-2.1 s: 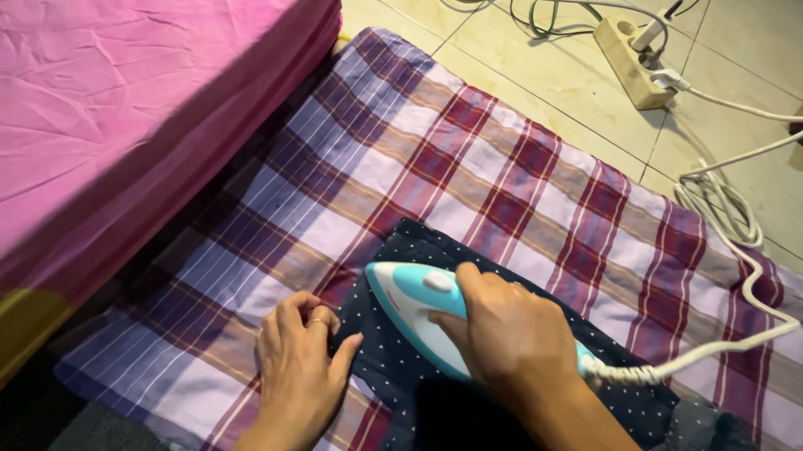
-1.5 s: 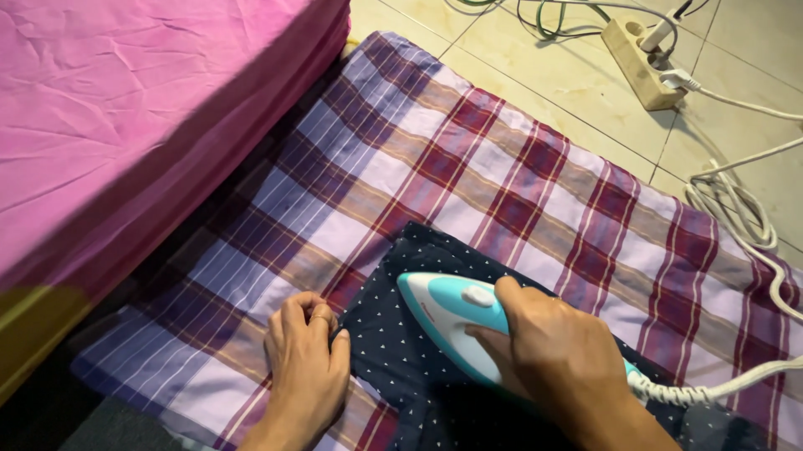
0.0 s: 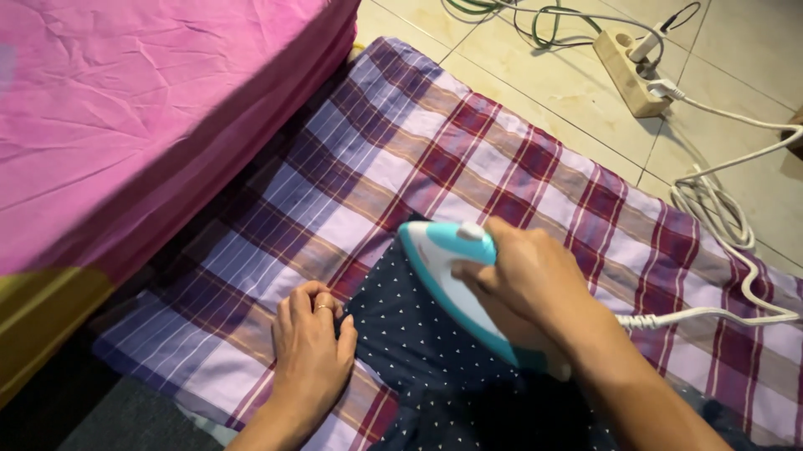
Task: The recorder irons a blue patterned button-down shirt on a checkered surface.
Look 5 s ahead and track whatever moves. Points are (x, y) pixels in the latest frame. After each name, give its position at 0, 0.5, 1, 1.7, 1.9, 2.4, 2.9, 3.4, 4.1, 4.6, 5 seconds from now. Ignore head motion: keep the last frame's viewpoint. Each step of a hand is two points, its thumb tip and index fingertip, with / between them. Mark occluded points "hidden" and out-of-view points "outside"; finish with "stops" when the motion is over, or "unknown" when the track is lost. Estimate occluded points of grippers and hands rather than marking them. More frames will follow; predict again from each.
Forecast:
teal and white clothes iron: (483, 291) (550, 415) (577, 388) (650, 319) (771, 304) outside outside outside stops
navy patterned button-down shirt: (502, 407) (502, 407) (502, 407) (502, 407) (502, 407) outside (608, 421) (584, 406) (563, 400) (573, 405) (580, 407)
left hand: (352, 318)/(337, 307) (353, 316)/(338, 307) (356, 319)/(339, 310) (408, 289)/(402, 258) (442, 282)/(446, 240) (502, 258)/(500, 248) (424, 203)/(403, 170) (435, 243)/(426, 228) (560, 273)/(539, 270) (574, 274)/(556, 269) (558, 282)/(547, 242)
right hand: (461, 269)/(489, 245) (549, 443)/(557, 408) (551, 397)/(581, 376) (610, 306)/(650, 278) (774, 303)/outside outside outside (788, 415)/(786, 408) (674, 323)/(659, 341) (735, 354)/(727, 348) (792, 369)/(769, 369)

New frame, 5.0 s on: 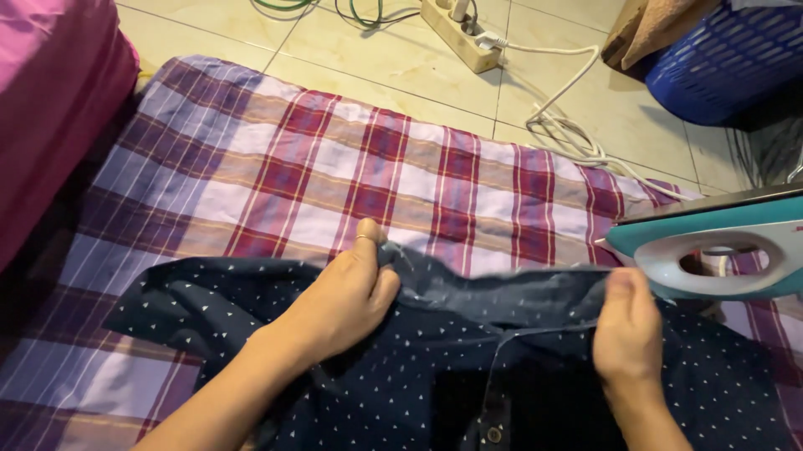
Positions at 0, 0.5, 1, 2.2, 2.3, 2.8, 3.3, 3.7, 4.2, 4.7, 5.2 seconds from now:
teal and white clothes iron: (715, 246) (715, 246) (715, 246) (569, 288) (559, 285) (490, 265) (496, 255) (549, 257) (459, 246) (524, 264) (695, 186)
left hand: (392, 270)/(376, 230) (403, 269)/(379, 255) (404, 249)/(382, 254) (383, 252)/(366, 268) (384, 253)/(366, 269) (375, 246)/(359, 262) (364, 262)/(355, 261) (364, 270)/(357, 261) (364, 265)/(357, 256) (358, 265)/(354, 258) (376, 259)/(356, 270)
right hand: (618, 273)/(607, 277) (560, 284)/(577, 285) (767, 313)/(775, 275) (535, 305)/(563, 263) (521, 302)/(554, 261) (454, 281)/(486, 242) (469, 282)/(491, 240) (527, 294)/(540, 248) (418, 277)/(446, 234) (496, 287)/(507, 246) (697, 198)/(710, 203)

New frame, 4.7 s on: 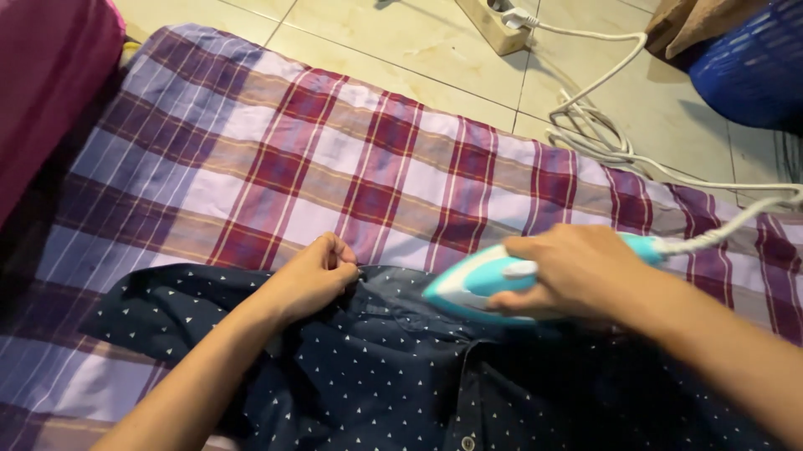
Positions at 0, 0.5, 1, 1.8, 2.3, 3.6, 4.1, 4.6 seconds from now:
teal and white clothes iron: (527, 282) (717, 207) (749, 252) (756, 251) stops
navy patterned button-down shirt: (454, 386) (454, 386) (454, 386) (463, 392) (462, 391) (473, 394) (483, 393) (476, 396)
left hand: (354, 269)/(351, 262) (373, 264)/(353, 274) (386, 273)/(373, 256) (461, 295)/(468, 283) (480, 267)/(474, 250) (474, 266)/(461, 231) (488, 318)/(490, 307) (488, 335)/(516, 308)
right hand: (495, 306)/(510, 261) (719, 221)/(733, 226) outside/(796, 247) (620, 309)/(625, 307) (583, 303)/(580, 304) (542, 274)/(559, 278) (557, 286)/(560, 286) (525, 327)/(524, 302)

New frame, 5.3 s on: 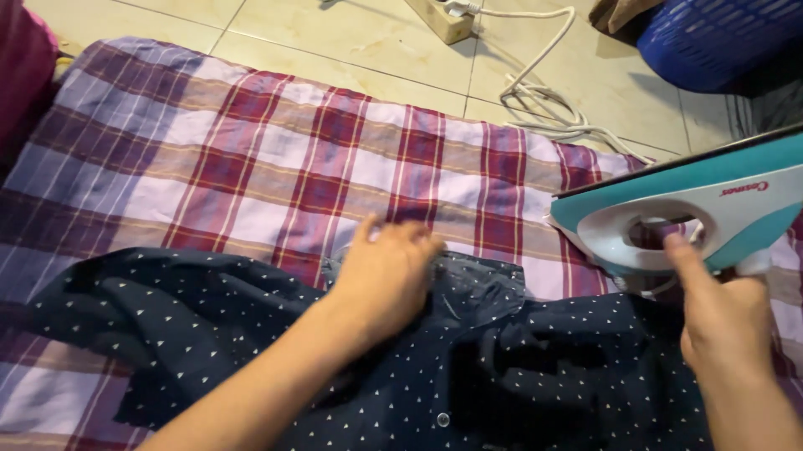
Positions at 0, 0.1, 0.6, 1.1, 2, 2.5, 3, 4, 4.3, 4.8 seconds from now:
teal and white clothes iron: (681, 210) (678, 198) (544, 239) (567, 265) (490, 249) (587, 241) (676, 186) (675, 217) stops
left hand: (417, 277)/(437, 248) (402, 254)/(410, 230) (379, 244)/(351, 250) (366, 232)/(356, 246) (354, 227)/(342, 243) (360, 230)/(345, 243) (364, 242)/(366, 259) (340, 248)/(334, 247) (342, 235)/(340, 245) (345, 251)/(338, 249)
right hand: (669, 244)/(716, 221) (672, 233)/(714, 206) (515, 210)/(548, 213) (528, 264)/(572, 255) (443, 245)/(490, 226) (575, 211)/(605, 217) (792, 197)/(749, 156) (630, 247)/(647, 231) (519, 264)/(550, 253) (556, 279)/(545, 274)

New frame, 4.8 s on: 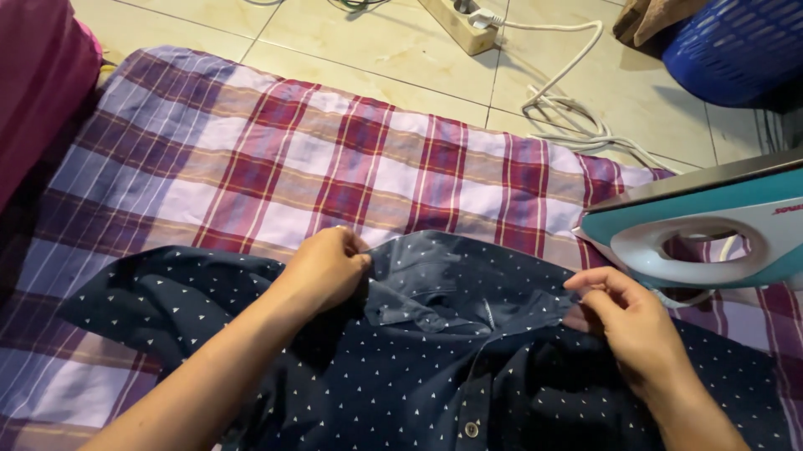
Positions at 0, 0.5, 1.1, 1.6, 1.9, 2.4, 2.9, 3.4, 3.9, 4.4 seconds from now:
navy patterned button-down shirt: (454, 373) (459, 374) (454, 379) (454, 374) (451, 376) (455, 376) (457, 377) (453, 363) (444, 368) (443, 283)
left hand: (372, 258)/(364, 256) (363, 234)/(376, 230) (380, 258)/(381, 265) (379, 268)/(396, 249) (395, 265)/(385, 250) (387, 275)/(383, 238) (373, 275)/(384, 251) (382, 223)/(360, 189) (272, 247)/(270, 236) (269, 125)/(228, 70)
right hand: (582, 292)/(571, 287) (589, 298)/(577, 281) (576, 303)/(565, 287) (602, 308)/(593, 288) (594, 288)/(570, 279) (577, 281)/(563, 284) (568, 293)/(577, 281) (584, 245)/(584, 226) (565, 338)/(558, 324) (609, 167)/(627, 146)

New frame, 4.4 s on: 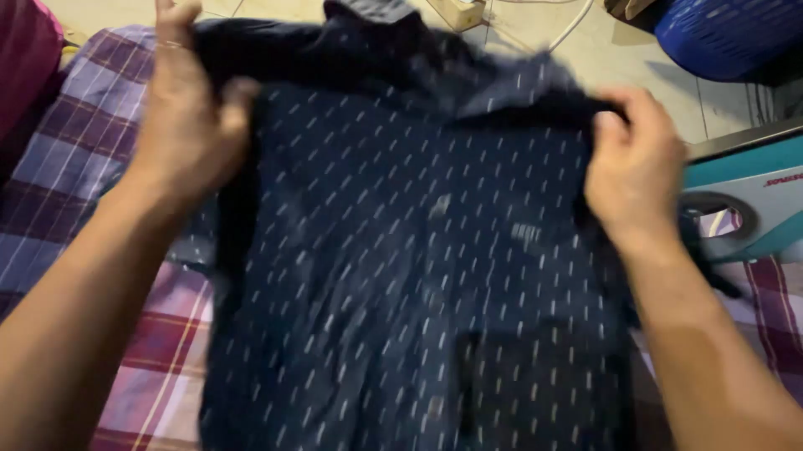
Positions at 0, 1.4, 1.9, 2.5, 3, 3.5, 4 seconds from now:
navy patterned button-down shirt: (427, 251) (422, 295) (423, 294) (420, 312) (427, 305) (422, 313) (428, 316)
left hand: (241, 89)/(194, 31) (184, 395)/(187, 385) (191, 448)/(195, 413) outside/(177, 411) (185, 423)/(179, 416) (210, 328)/(203, 337) (193, 356)/(203, 350)
right hand: (588, 127)/(606, 105) outside/(617, 435) unknown

